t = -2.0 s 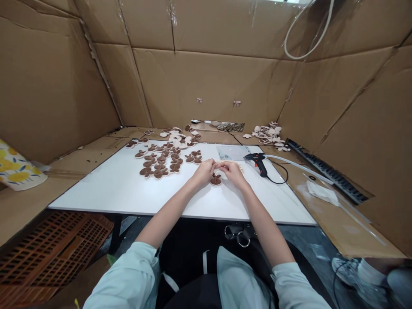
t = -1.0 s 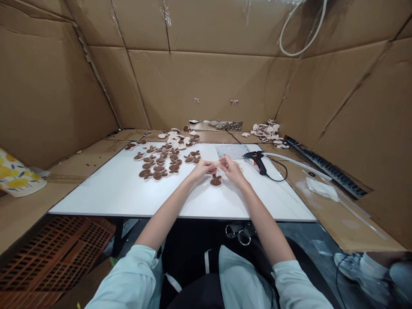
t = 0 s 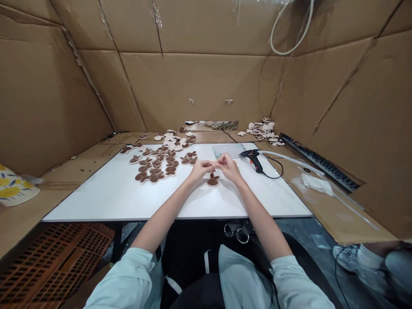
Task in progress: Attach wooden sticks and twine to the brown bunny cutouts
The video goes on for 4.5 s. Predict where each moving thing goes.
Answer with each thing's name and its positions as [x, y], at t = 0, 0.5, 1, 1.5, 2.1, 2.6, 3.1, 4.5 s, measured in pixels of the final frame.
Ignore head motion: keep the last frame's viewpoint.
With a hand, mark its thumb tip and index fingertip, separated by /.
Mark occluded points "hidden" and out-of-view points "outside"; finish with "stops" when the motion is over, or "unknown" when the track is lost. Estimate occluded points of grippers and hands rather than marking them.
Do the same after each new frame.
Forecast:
right hand: [217, 164]/[221, 162] [219, 161]/[224, 160] [217, 163]/[220, 161] [218, 162]/[221, 161] [217, 168]/[214, 170] [218, 167]/[215, 168] [218, 167]/[220, 170] [216, 163]/[216, 163]

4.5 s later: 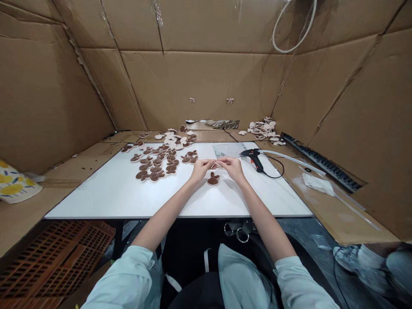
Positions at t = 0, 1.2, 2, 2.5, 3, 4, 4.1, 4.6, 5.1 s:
left hand: [217, 160]/[217, 165] [218, 167]/[216, 169] [217, 169]/[216, 170] [219, 166]/[217, 167] [219, 164]/[218, 166] [217, 164]/[217, 167] stops
right hand: [217, 161]/[216, 162] [219, 164]/[218, 166] [214, 161]/[219, 171] [222, 154]/[218, 167] [217, 159]/[217, 164] [216, 166]/[215, 166] stops

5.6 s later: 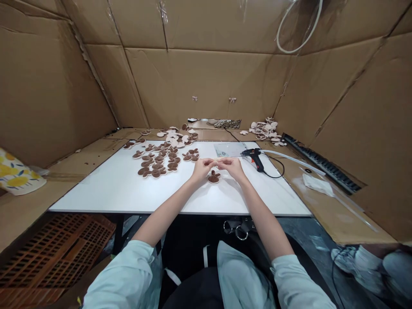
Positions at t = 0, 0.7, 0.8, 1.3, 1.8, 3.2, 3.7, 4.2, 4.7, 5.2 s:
right hand: [216, 164]/[217, 164] [216, 166]/[215, 166] [217, 165]/[217, 166] [214, 163]/[217, 167] [221, 157]/[218, 160] [217, 163]/[218, 166] stops

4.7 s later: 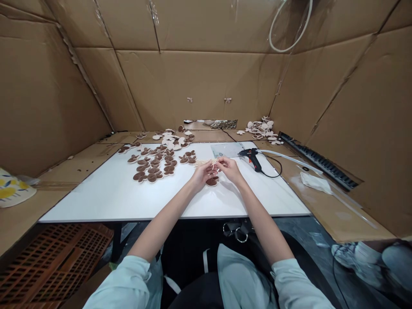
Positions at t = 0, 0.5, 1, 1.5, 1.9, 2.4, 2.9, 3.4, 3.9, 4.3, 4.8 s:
right hand: [216, 163]/[216, 165] [217, 164]/[216, 166] [218, 162]/[217, 165] [213, 163]/[211, 163] [214, 162]/[214, 165] [216, 161]/[215, 163] [217, 161]/[216, 164] [218, 160]/[216, 157] [215, 163]/[217, 158] stops

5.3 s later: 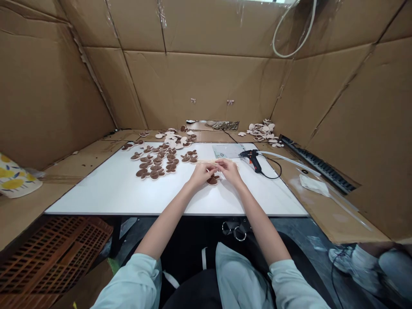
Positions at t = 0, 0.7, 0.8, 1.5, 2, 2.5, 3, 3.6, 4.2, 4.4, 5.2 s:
left hand: [216, 169]/[218, 173] [216, 168]/[217, 172] [216, 167]/[217, 171] [216, 169]/[218, 171] [213, 171]/[216, 175] [214, 171]/[217, 173] [217, 165]/[216, 168] [218, 167]/[215, 163] [217, 166]/[217, 164] [217, 166]/[216, 164] [213, 158]/[215, 162]
right hand: [216, 165]/[214, 164] [219, 169]/[218, 163] [220, 170]/[219, 163] [217, 169]/[220, 163] [219, 169]/[221, 165] [219, 169]/[223, 165] [218, 165]/[219, 160] [215, 166]/[218, 163] [216, 166]/[223, 164] stops

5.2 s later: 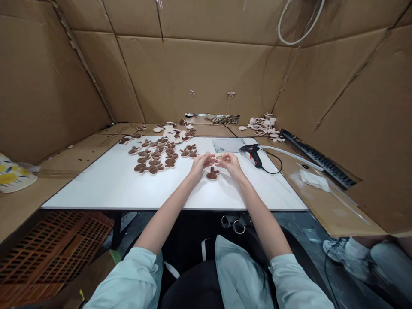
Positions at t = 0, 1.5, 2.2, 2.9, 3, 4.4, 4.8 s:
left hand: [213, 153]/[215, 157] [217, 160]/[217, 159] [218, 161]/[216, 161] [213, 157]/[213, 159] [211, 158]/[212, 156] [220, 165]/[216, 161] [219, 160]/[220, 162]

